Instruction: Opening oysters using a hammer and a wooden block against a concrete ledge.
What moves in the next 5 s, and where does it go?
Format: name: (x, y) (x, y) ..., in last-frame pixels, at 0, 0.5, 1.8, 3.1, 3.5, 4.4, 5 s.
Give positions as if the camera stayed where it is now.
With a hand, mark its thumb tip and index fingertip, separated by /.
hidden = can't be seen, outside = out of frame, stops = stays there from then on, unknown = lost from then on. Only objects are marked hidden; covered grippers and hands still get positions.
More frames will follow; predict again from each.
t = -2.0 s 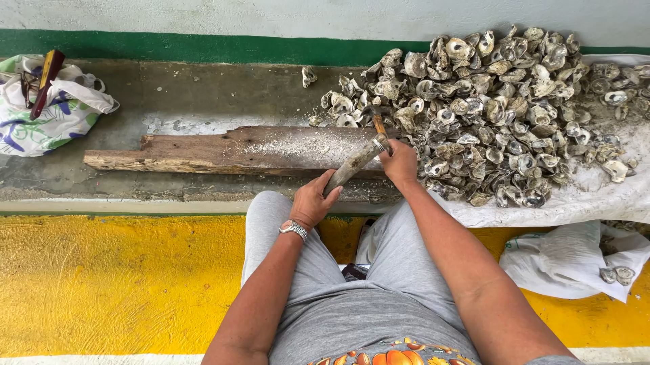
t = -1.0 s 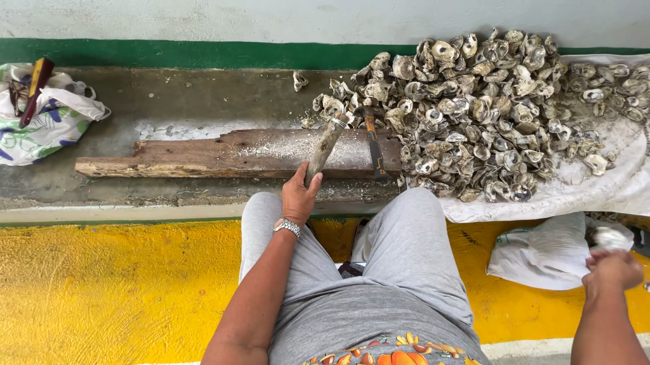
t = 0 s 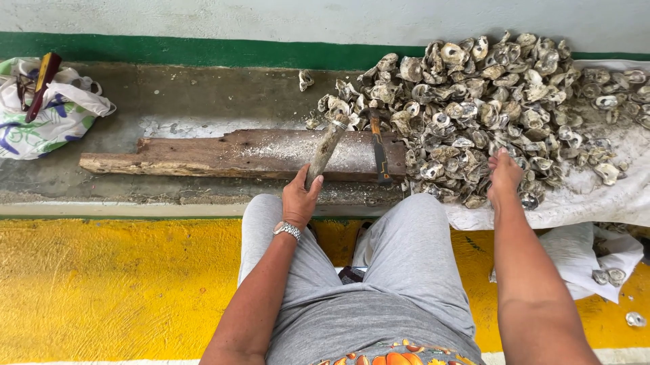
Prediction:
wooden stick with nail punch: (323, 154) (319, 148) (327, 158) (325, 161) (325, 159) (335, 159) (306, 139)
hammer with orange and black handle: (378, 143) (378, 143) (381, 138) (385, 160) (368, 171) (378, 144) (378, 144)
small grey-white oyster shell: (500, 154) (372, 146) (345, 154) (345, 154) (345, 154) (368, 138) (357, 147)
left hand: (321, 176)/(309, 163) (317, 173)/(305, 162) (321, 182)/(310, 170) (321, 181)/(309, 169) (321, 183)/(309, 170) (328, 182)/(317, 166) (307, 168)/(299, 158)
right hand: (499, 151)/(492, 155) (380, 153)/(380, 149) (384, 165)/(383, 165) (382, 197)/(391, 168) (374, 194)/(374, 175) (367, 141)/(372, 151) (371, 147)/(371, 151)

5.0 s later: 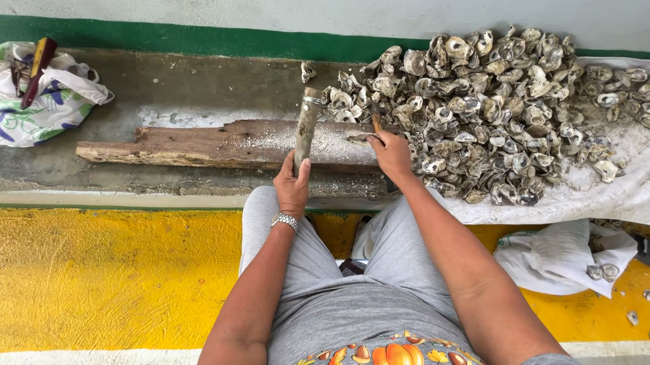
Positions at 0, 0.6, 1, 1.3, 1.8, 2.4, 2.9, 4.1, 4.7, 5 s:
wooden stick with nail punch: (306, 130) (308, 133) (312, 136) (309, 135) (311, 135) (315, 137) (316, 140) (324, 144) stops
hammer with orange and black handle: (379, 129) (379, 129) (379, 129) (379, 129) (379, 129) (379, 129) (379, 129) (380, 137) (371, 140) (370, 139)
small grey-white oyster shell: (359, 139) (414, 141) (519, 260) (542, 261) (589, 264) stops
rough grey oyster shell: hidden hidden hidden hidden (466, 137) (471, 150) (350, 143) stops
left hand: (307, 160)/(299, 149) (309, 161)/(298, 149) (313, 162)/(301, 149) (311, 161)/(299, 150) (312, 162)/(301, 150) (315, 162)/(303, 150) (315, 163)/(303, 153) (320, 167)/(307, 157) stops
right hand: (372, 139)/(372, 143) (425, 153)/(420, 148) (527, 258)/(520, 267) (594, 242)/(587, 247) (456, 141)/(459, 138) (471, 157)/(466, 152) (364, 148)/(356, 147) (375, 163)/(378, 164) (369, 167)/(371, 168) (369, 167)/(370, 167)

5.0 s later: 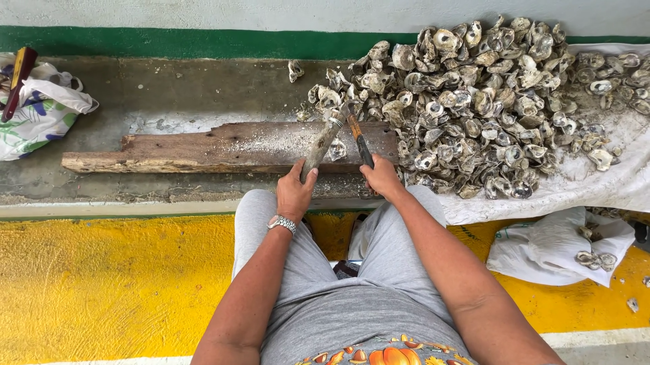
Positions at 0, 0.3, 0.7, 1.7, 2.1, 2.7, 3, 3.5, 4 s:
wooden stick with nail punch: (320, 147) (322, 146) (323, 143) (314, 148) (323, 152) (306, 142) (310, 145) (311, 145) (306, 146)
hammer with orange and black handle: (360, 141) (359, 143) (369, 140) (373, 135) (377, 137) stops
rough grey oyster shell: (336, 149) (336, 149) (336, 149) (336, 149) (340, 149) (354, 166) (425, 150) (644, 249) hidden
right hand: (362, 168)/(364, 168) (361, 168)/(362, 165) (379, 170)/(384, 147) (382, 158)/(386, 137) (340, 153)/(346, 153) (359, 155)/(360, 151) (433, 154)/(435, 148) (633, 253)/(616, 258) (453, 159)/(449, 157)

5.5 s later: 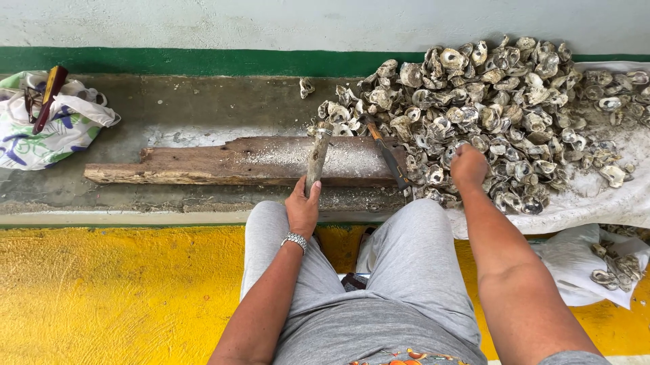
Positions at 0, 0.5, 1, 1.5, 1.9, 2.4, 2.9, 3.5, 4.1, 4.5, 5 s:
wooden stick with nail punch: (317, 160) (317, 162) (319, 161) (319, 159) (317, 160) (314, 160) (312, 161) (311, 158) (331, 168) stops
hammer with orange and black handle: (384, 150) (384, 150) (384, 150) (384, 150) (384, 150) (384, 150) (384, 150) (384, 150) (387, 124) (392, 165) (391, 169)
grey oyster shell: hidden (450, 159) (460, 158) (558, 253) hidden hidden hidden hidden hidden hidden hidden
round white oyster shell: hidden hidden hidden hidden hidden hidden (444, 157) (351, 156) stops
left hand: (318, 182)/(308, 175) (319, 184)/(308, 176) (321, 183)/(308, 176) (320, 182)/(309, 175) (318, 182)/(306, 175) (316, 182)/(307, 176) (314, 180)/(306, 174) (313, 182)/(304, 175) (327, 188)/(318, 180) stops
right hand: (456, 158)/(456, 157) (452, 167)/(455, 148) (451, 164)/(455, 152) (578, 249)/(578, 245) (519, 196)/(520, 191) (436, 156)/(448, 156) (441, 160)/(444, 154) (360, 165)/(351, 162) (385, 161)/(385, 158) (399, 204)/(403, 201) (402, 210)/(408, 200)

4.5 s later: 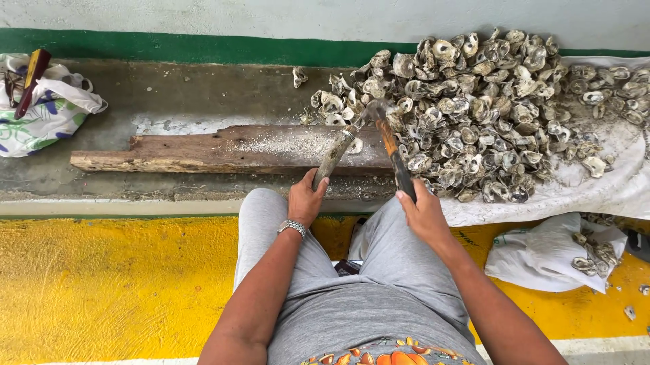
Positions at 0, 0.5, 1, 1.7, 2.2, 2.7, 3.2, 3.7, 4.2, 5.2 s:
wooden stick with nail punch: (333, 156) (334, 157) (337, 165) (323, 156) (325, 154) (313, 150) stops
hammer with orange and black handle: (393, 152) (395, 153) (375, 165) (385, 133) (379, 136) stops
round white oyster shell: (353, 145) (353, 145) (353, 145) (353, 145) (353, 146) (414, 153) (600, 260) hidden hidden hidden
left hand: (327, 179)/(316, 169) (327, 179)/(317, 169) (331, 184)/(322, 169) (320, 175)/(313, 170) (322, 176)/(314, 169) (314, 172)/(305, 166) (315, 171)/(307, 166) (312, 171)/(305, 166) (313, 169)/(304, 165) (313, 166)/(303, 161)
right hand: (397, 193)/(401, 190) (401, 198)/(407, 189) (389, 193)/(396, 195) (391, 158)/(402, 140) (358, 146)/(361, 132) (426, 155)/(427, 148) (610, 265)/(622, 273) (476, 179)/(474, 176) (403, 133)/(398, 129) (399, 109)/(410, 107)

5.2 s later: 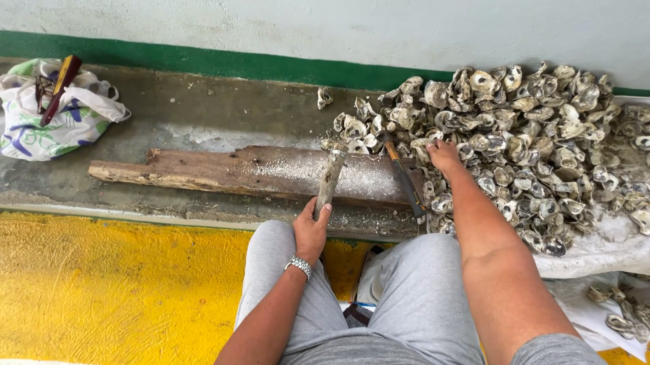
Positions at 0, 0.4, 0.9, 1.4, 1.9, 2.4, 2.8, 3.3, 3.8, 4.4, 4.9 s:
wooden stick with nail punch: (328, 184) (328, 185) (332, 187) (342, 195) (342, 195) (342, 193) (342, 195) (365, 210) (368, 210) (344, 192) (341, 190)
hammer with orange and black handle: (402, 177) (402, 177) (402, 177) (405, 167) (389, 234) (383, 220) (410, 185) stops
white oyster shell with dark spot: (444, 120) (443, 123) (361, 174) (362, 183) (362, 183) (362, 183) (362, 183) (402, 192) (409, 189) (421, 200) outside
left hand: (329, 206)/(319, 197) (329, 207)/(317, 198) (330, 211)/(321, 201) (337, 219)/(326, 207) (337, 218)/(327, 206) (336, 218)/(327, 205) (339, 218)/(329, 207) (352, 233)/(344, 214) (355, 234)/(347, 214) (339, 217)/(330, 202) (337, 214)/(327, 198)
right hand: (427, 142)/(439, 139) (433, 136)/(443, 127) (364, 184)/(363, 177) (400, 191)/(406, 187) (400, 264)/(410, 240) (397, 247)/(404, 222) (412, 203)/(424, 181) (398, 192)/(401, 179) (403, 189)/(405, 185) (429, 195)/(428, 185) outside

